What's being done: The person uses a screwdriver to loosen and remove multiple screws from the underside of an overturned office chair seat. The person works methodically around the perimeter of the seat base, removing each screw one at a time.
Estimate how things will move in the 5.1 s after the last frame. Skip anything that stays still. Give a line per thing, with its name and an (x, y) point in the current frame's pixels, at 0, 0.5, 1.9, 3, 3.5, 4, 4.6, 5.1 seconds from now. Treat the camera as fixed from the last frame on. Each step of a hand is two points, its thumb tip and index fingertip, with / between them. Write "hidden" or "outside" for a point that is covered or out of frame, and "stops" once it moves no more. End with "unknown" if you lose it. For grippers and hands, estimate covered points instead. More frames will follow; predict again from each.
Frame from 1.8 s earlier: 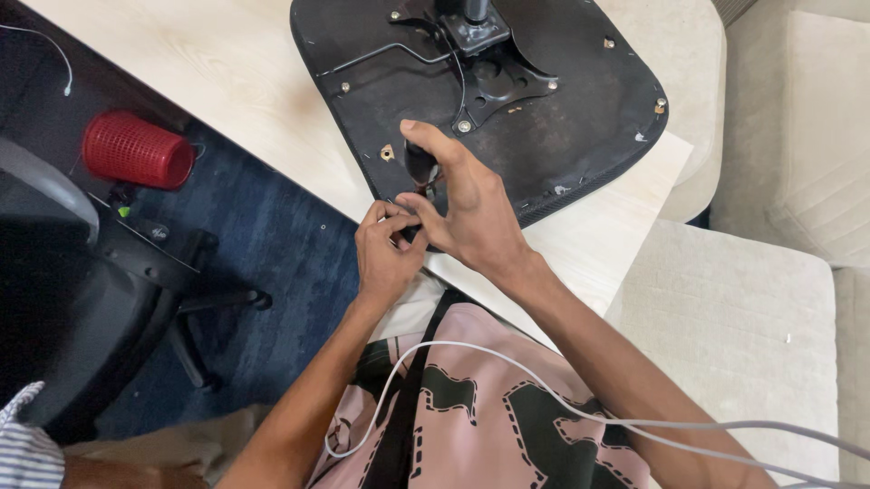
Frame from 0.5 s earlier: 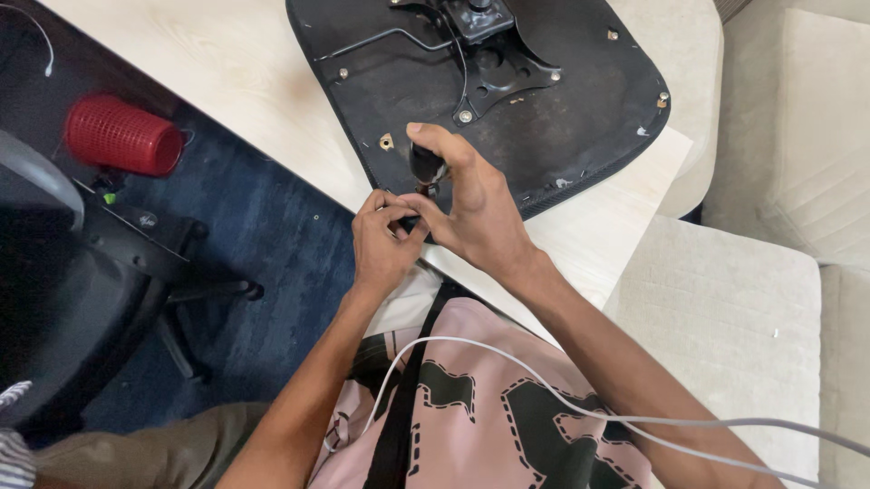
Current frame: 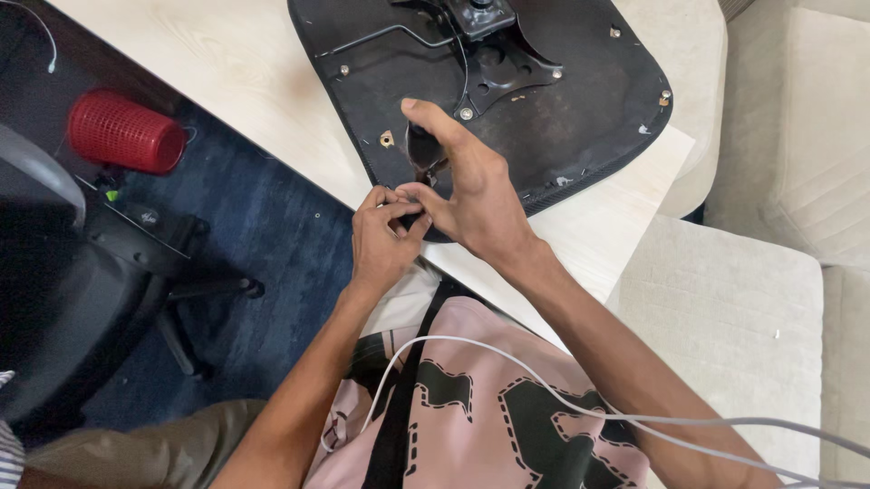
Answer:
black-handled screwdriver: (424, 160) (414, 165) (423, 165) (409, 177) (419, 166) (424, 172) (420, 167) (431, 171)
left hand: (430, 221)/(423, 203) (426, 222)/(422, 207) (429, 221)/(425, 204) (426, 224)/(426, 210) (430, 225)/(423, 212) (437, 229)/(430, 218) (443, 220)/(440, 212) (452, 220)/(442, 213)
right hand: (405, 190)/(413, 108) (403, 192)/(394, 115) (410, 190)/(406, 117) (410, 193)/(388, 130) (410, 188)/(402, 108) (426, 191)/(412, 123) (420, 187)/(411, 120) (421, 186)/(428, 119)

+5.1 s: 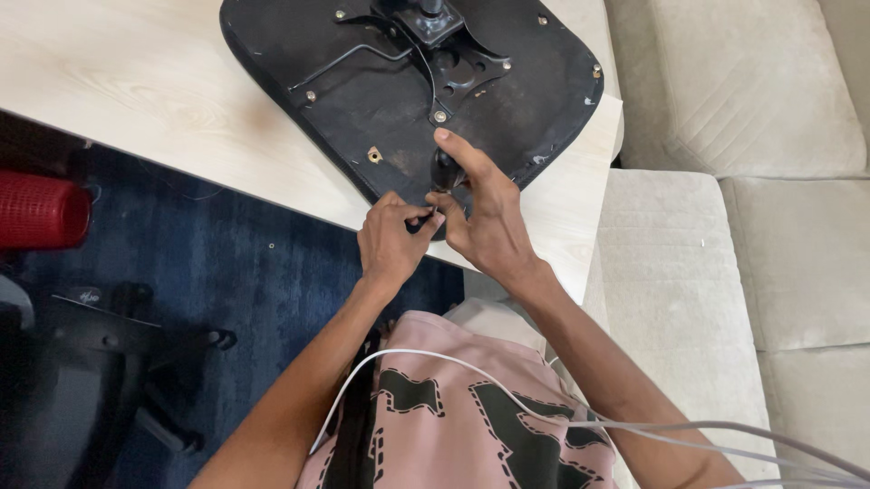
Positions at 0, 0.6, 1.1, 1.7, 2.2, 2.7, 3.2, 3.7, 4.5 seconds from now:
right hand: (428, 193)/(444, 131) (425, 205)/(429, 150) (431, 197)/(443, 132) (437, 204)/(431, 150) (436, 199)/(433, 138) (436, 198)/(438, 127) (438, 194)/(442, 125) (436, 192)/(453, 116) (426, 201)/(439, 131)

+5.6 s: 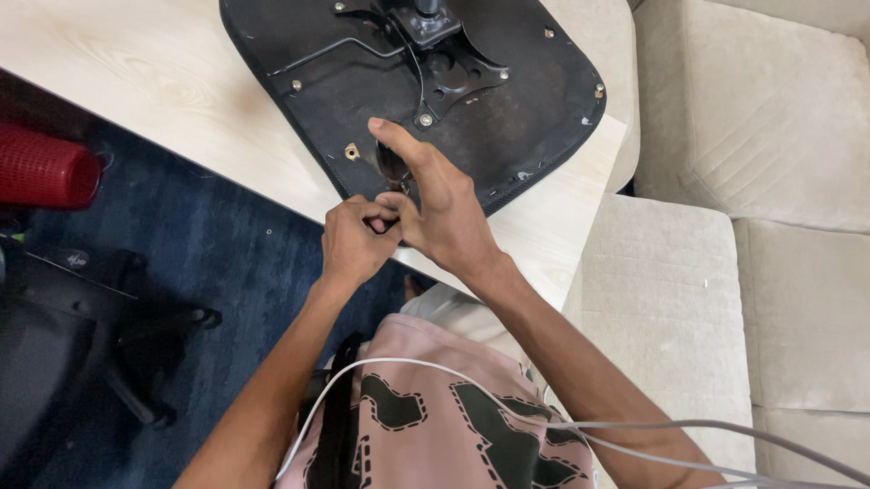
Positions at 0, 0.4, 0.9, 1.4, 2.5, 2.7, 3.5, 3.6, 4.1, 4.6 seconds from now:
right hand: (383, 199)/(383, 123) (396, 194)/(386, 116) (393, 197)/(400, 115) (388, 203)/(395, 126) (382, 200)/(394, 123) (379, 199)/(395, 123) (399, 199)/(400, 124) (397, 202)/(390, 130) (391, 206)/(393, 135) (380, 198)/(395, 125)

